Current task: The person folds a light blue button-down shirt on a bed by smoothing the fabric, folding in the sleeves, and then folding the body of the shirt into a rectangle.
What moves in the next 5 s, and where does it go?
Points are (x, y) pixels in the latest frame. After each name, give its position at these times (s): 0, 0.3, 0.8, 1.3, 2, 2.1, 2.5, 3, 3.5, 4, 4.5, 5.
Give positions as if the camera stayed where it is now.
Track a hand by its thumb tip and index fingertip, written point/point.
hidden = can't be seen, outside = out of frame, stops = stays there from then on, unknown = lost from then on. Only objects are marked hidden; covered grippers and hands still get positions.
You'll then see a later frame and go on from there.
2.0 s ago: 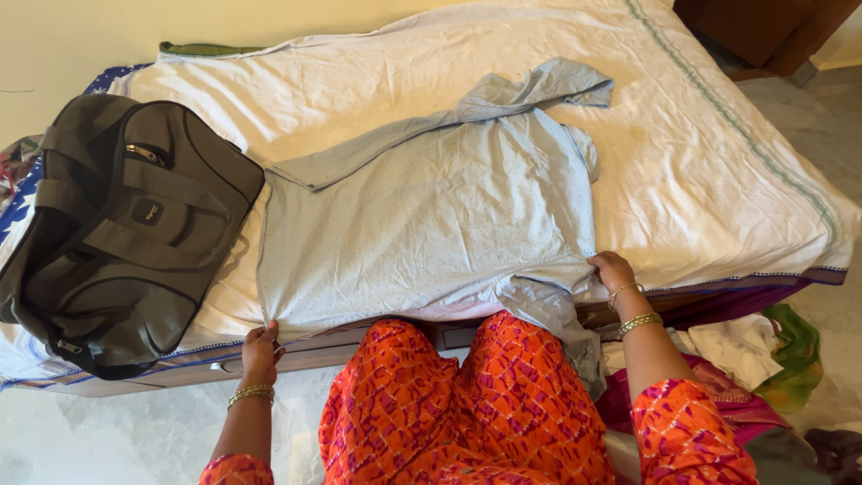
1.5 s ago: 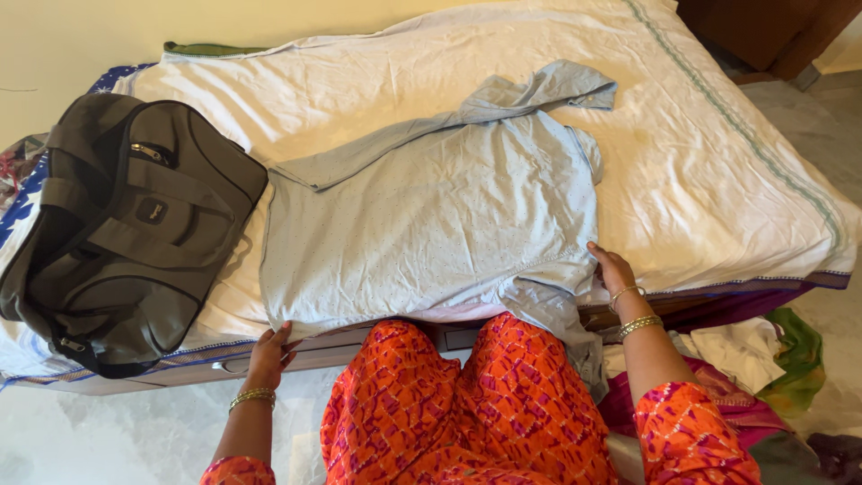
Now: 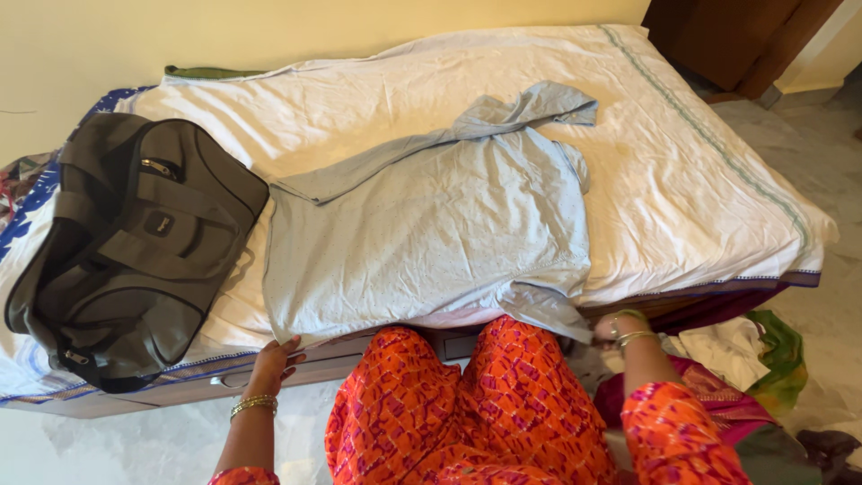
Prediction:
light blue button-down shirt: (438, 229) (438, 232) (439, 191) (438, 202) (454, 245) (456, 254) (455, 258) (455, 248) (455, 245) (453, 236) stops
left hand: (297, 336)/(298, 340) (293, 333)/(297, 335) (275, 282)/(285, 278) (307, 285)/(265, 289) (279, 350)/(269, 355) (284, 357)/(272, 362) (292, 339)/(269, 336) (293, 342)/(273, 332) (281, 331)/(269, 335) (286, 247)/(275, 253) (292, 251)/(283, 258) (284, 271)/(270, 281)
right hand: (596, 336)/(602, 347) (634, 307)/(643, 316) (563, 136)/(579, 97) (551, 233)/(578, 207) (611, 301)/(631, 303) (620, 315)/(628, 311) (578, 259)/(585, 254) (536, 242)/(551, 237) (547, 238)/(553, 238) (539, 176)/(553, 181) (532, 198)/(544, 207) (579, 256)/(588, 262)

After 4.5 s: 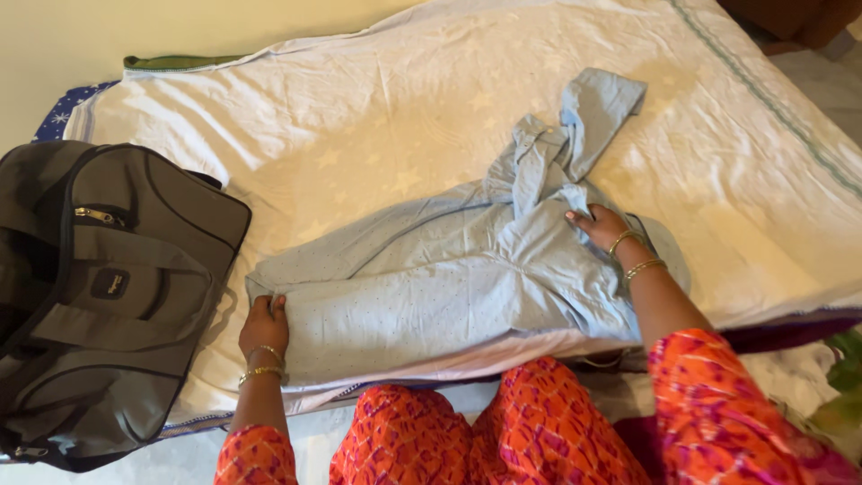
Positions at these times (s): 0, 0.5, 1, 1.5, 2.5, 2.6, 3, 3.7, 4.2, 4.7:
left hand: (281, 297)/(272, 302) (275, 319)/(261, 327) (277, 328)/(268, 336) (278, 333)/(268, 331) (263, 359)/(261, 361) (262, 365)/(259, 367) (321, 341)/(297, 324) (359, 327)/(327, 302) (320, 331)/(283, 313) (319, 329)/(282, 313)
right hand: (569, 215)/(583, 222) (633, 300)/(641, 301) (672, 269)/(671, 273) (663, 272)/(665, 280) (653, 268)/(664, 281) (660, 267)/(667, 278) (630, 269)/(633, 262) (533, 293)/(551, 256) (553, 286)/(575, 253) (563, 287)/(574, 260)

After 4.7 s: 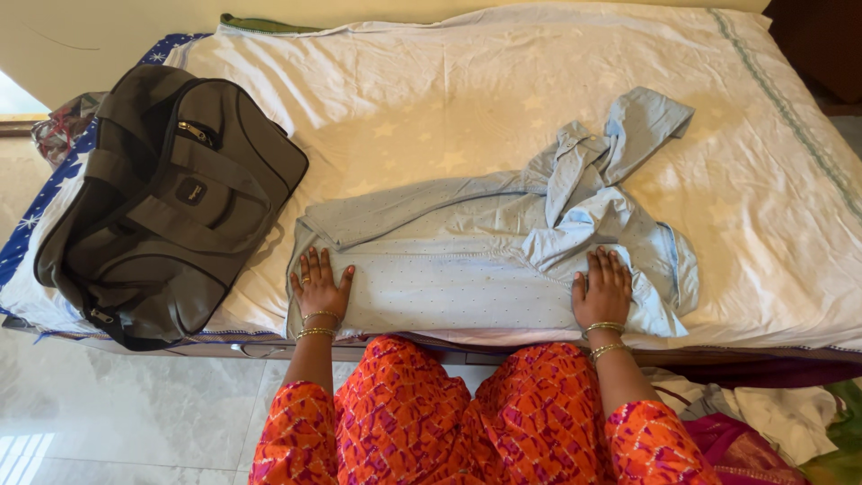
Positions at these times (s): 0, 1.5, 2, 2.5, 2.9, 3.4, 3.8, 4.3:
light blue button-down shirt: (494, 251) (497, 252) (497, 257) (496, 256) (491, 257) (487, 258) (493, 257) (487, 266)
left hand: (352, 269)/(322, 249) (353, 267)/(324, 248) (434, 285)/(402, 260) (433, 285)/(403, 258) (434, 284)/(402, 260) (434, 287)/(403, 264) (426, 308)/(408, 288) (394, 302)/(387, 275)
right hand: (578, 275)/(593, 253) (582, 276)/(593, 254) (579, 285)/(593, 256) (673, 273)/(702, 258) (639, 195)/(649, 204) (519, 250)/(513, 245) (531, 348)/(511, 332) (616, 340)/(617, 305)

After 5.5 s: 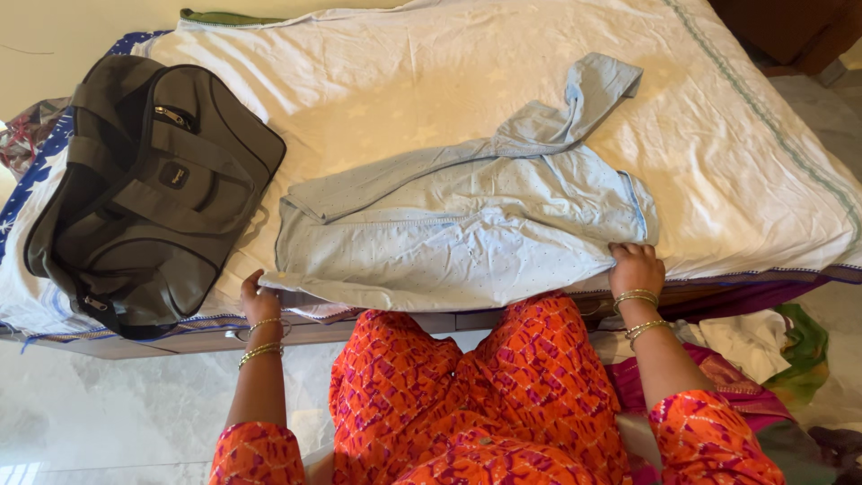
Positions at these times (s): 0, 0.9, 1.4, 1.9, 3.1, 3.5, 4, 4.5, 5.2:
light blue button-down shirt: (471, 222) (476, 209) (476, 222) (473, 213) (472, 213) (475, 218) (479, 212) (473, 200) (476, 208)
left hand: (270, 283)/(266, 272) (279, 224)/(265, 211) (302, 256)/(290, 247) (308, 257)/(290, 242) (310, 256)/(292, 245) (311, 257)/(289, 245) (384, 233)/(360, 212) (516, 238)/(498, 206) (358, 238)/(330, 219)
right hand: (620, 261)/(611, 246) (622, 260)/(614, 245) (626, 267)/(614, 245) (543, 205)/(539, 197) (404, 253)/(409, 225) (486, 238)/(510, 213) (544, 231)/(572, 207) (542, 224)/(570, 199) (549, 229)/(577, 205)

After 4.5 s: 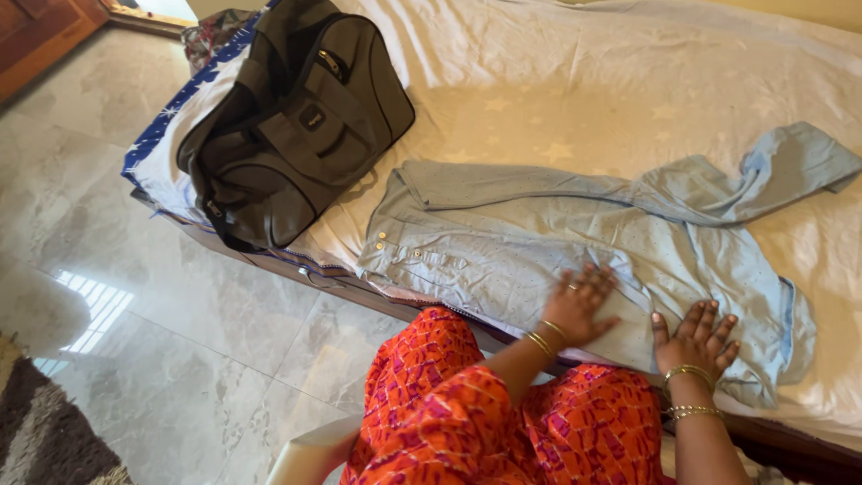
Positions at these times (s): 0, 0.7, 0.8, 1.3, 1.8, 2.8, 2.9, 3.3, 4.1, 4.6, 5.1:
light blue button-down shirt: (586, 256) (587, 267) (588, 268) (593, 276) (582, 279) (584, 278) (584, 274) stops
left hand: (620, 320)/(614, 276) (451, 248)/(431, 218) (451, 250)/(431, 220) (411, 275)/(405, 243) (399, 277)/(391, 244) (401, 276)/(366, 232) (397, 272)/(357, 234) (387, 261)/(358, 257) (381, 260)/(367, 263) (376, 258)/(355, 255) (372, 247)/(359, 242)
right hand: (657, 314)/(704, 301) (663, 324)/(710, 310) (663, 326)/(711, 312) (644, 374)/(685, 343) (672, 398)/(704, 375) (798, 409)/(788, 405) (789, 410)/(787, 406) (754, 403)/(788, 386) (774, 406)/(775, 398) (750, 385)/(755, 384) (730, 385)/(758, 366)

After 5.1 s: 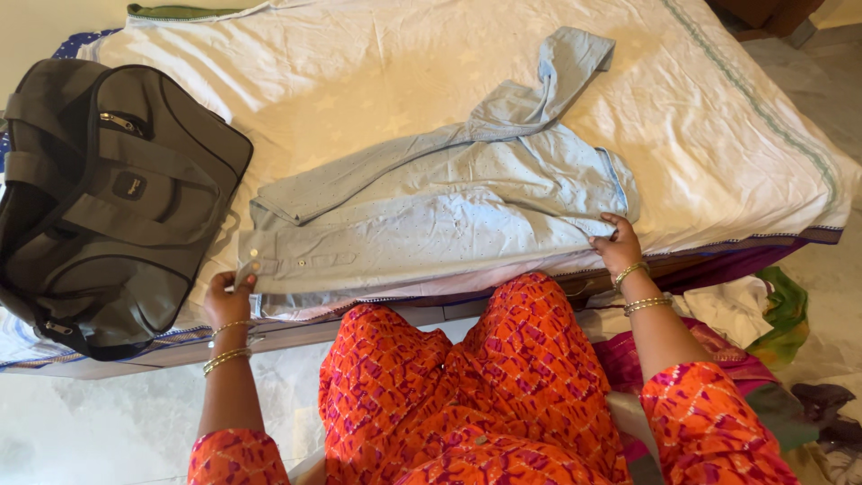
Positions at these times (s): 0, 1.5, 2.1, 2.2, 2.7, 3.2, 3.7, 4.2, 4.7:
left hand: (255, 277)/(239, 279) (306, 294)/(269, 265) (301, 290)/(273, 262) (309, 286)/(293, 257) (476, 285)/(480, 285) (427, 268)/(434, 273) (321, 278)/(326, 275) (351, 275)/(363, 276) (518, 256)/(515, 257)

